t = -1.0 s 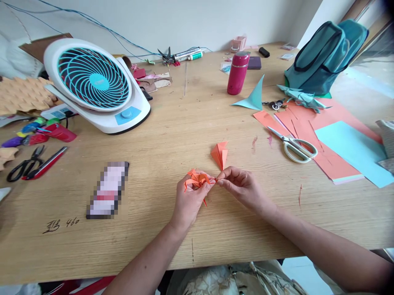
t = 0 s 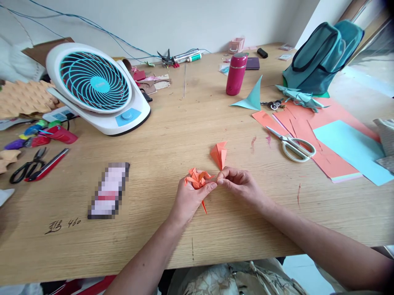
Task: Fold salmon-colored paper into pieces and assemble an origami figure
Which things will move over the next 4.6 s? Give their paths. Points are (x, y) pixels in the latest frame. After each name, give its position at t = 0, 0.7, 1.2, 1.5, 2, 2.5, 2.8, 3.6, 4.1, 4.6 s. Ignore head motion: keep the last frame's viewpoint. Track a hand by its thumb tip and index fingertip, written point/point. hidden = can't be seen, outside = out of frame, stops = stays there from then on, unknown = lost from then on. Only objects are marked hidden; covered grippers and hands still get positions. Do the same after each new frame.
salmon origami figure with thin legs: (198, 179) (199, 179) (197, 179) (197, 179) (199, 179) (199, 179) (197, 178) (205, 179) (204, 178) (210, 181)
left hand: (217, 182)/(210, 179) (220, 182)/(212, 179) (218, 181)/(210, 178) (218, 182)/(211, 179) (219, 184)/(213, 178) (219, 183)/(212, 178) (215, 180)/(212, 173) (214, 176)/(215, 177) (213, 174)/(211, 178) (220, 180)/(213, 182)
right hand: (216, 183)/(219, 184) (216, 180)/(219, 185) (217, 183)/(217, 184) (221, 184)/(219, 188) (225, 184)/(221, 187) (223, 185)/(222, 191) (223, 184)/(218, 188) (223, 172)/(221, 173) (216, 188)/(214, 184) (211, 191)/(214, 186)

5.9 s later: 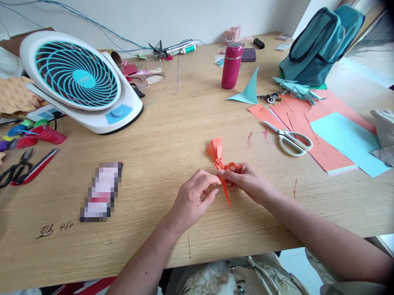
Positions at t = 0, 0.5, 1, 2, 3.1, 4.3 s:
salmon origami figure with thin legs: (224, 173) (224, 173) (223, 174) (223, 178) (224, 173) (222, 192)
left hand: (214, 189)/(220, 187) (217, 191)/(223, 193) (216, 192)/(221, 193) (217, 191)/(219, 190) (207, 180)/(212, 182) (203, 182)/(210, 186)
right hand: (216, 172)/(227, 185) (215, 171)/(225, 185) (216, 175)/(217, 183) (220, 168)/(211, 180) (221, 174)/(212, 175) (219, 179)/(212, 181)

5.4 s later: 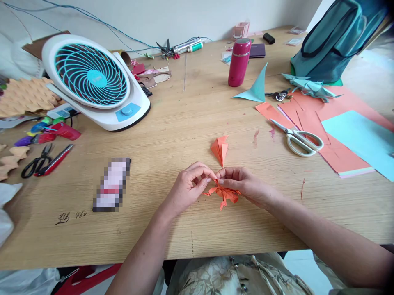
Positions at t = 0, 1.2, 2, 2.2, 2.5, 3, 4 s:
salmon origami figure with thin legs: (225, 193) (230, 192) (225, 168) (224, 166) (224, 169) (224, 169) (231, 171)
left hand: (209, 179)/(216, 182) (213, 180)/(216, 182) (210, 178)/(211, 179) (214, 182)/(219, 182) (217, 185)/(222, 186) (214, 183)/(217, 184) (216, 181)/(219, 181)
right hand: (216, 182)/(215, 183) (220, 186)/(218, 185) (224, 175)/(218, 170) (225, 171)/(223, 174) (223, 176)/(221, 178) (224, 175)/(220, 176) (222, 179)/(222, 179)

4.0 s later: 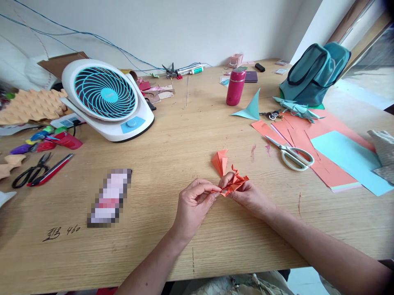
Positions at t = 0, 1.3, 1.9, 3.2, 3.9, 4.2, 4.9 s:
salmon origami figure with thin legs: (233, 184) (228, 193) (230, 200) (223, 181) stops
left hand: (219, 193)/(222, 194) (213, 193)/(212, 197) (214, 197)/(213, 199) (216, 192)/(219, 194) stops
right hand: (225, 192)/(224, 191) (217, 198)/(218, 196) (220, 200)/(218, 201) (222, 186)/(224, 192) (220, 190)/(220, 194) (219, 192)/(219, 194) (218, 195)/(219, 195)

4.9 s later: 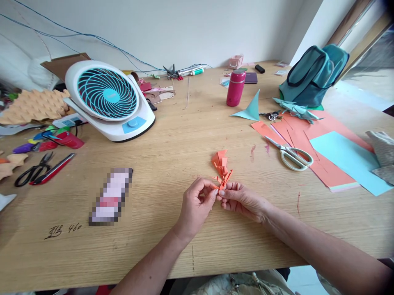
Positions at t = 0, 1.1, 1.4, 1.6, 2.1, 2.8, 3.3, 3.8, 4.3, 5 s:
salmon origami figure with thin legs: (223, 179) (214, 183) stops
left hand: (216, 191)/(216, 193) (217, 192)/(217, 192) (215, 193)/(217, 192) (214, 195)/(215, 194) (211, 193)/(215, 193) (211, 193)/(209, 196) (212, 191)/(217, 189) (210, 194)/(215, 194) (210, 196)/(210, 199) (211, 191)/(216, 189)

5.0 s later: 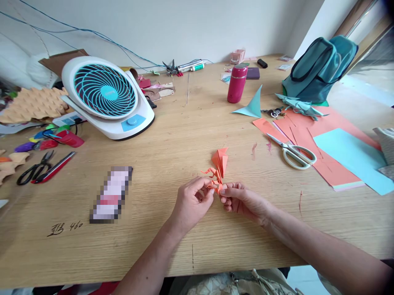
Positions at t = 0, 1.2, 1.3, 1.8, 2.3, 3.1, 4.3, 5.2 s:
left hand: (211, 190)/(216, 188) (218, 194)/(216, 199) (220, 194)/(215, 199) (218, 192)/(213, 195) (217, 192)/(218, 191) (214, 192)/(216, 191) (208, 194)/(208, 201) (211, 189)/(213, 194)
right hand: (218, 195)/(222, 196) (219, 191)/(221, 196) (218, 191)/(221, 196) (217, 190)/(221, 195) (217, 188)/(221, 194) (217, 188)/(221, 194) (213, 193)/(218, 195) (217, 186)/(220, 193)

